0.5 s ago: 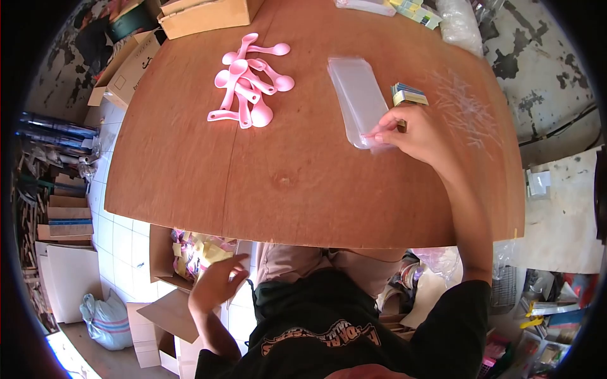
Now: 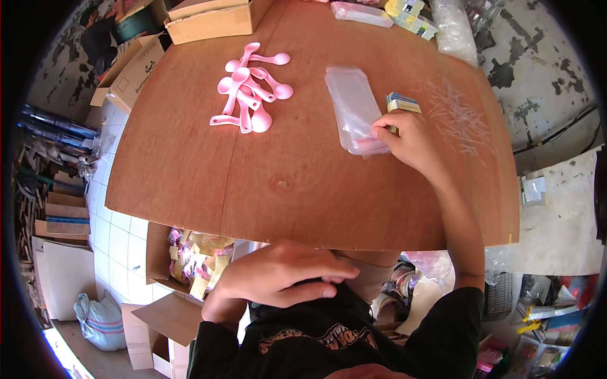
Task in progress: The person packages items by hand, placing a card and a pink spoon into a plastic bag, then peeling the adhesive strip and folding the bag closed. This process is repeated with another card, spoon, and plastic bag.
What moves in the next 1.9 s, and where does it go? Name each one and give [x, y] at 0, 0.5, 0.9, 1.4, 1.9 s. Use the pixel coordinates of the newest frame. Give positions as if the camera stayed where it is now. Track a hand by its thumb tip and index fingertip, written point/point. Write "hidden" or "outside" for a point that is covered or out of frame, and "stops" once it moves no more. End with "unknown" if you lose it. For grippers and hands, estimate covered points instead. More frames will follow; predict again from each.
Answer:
clear plastic bag: [354, 108] [362, 100] [308, 161] [291, 172] [283, 169]
blue printed picture card: [405, 107] [405, 107] [405, 107] [402, 116] [372, 185]
left hand: [335, 292]/[355, 273] [349, 160]/[352, 128] [327, 176]/[344, 166] [307, 175]/[304, 151] [298, 167]/[290, 142]
right hand: [378, 130]/[377, 128] [395, 119]/[397, 115] [353, 206]/[349, 192] [414, 137]/[413, 127] [417, 191]/[412, 185]

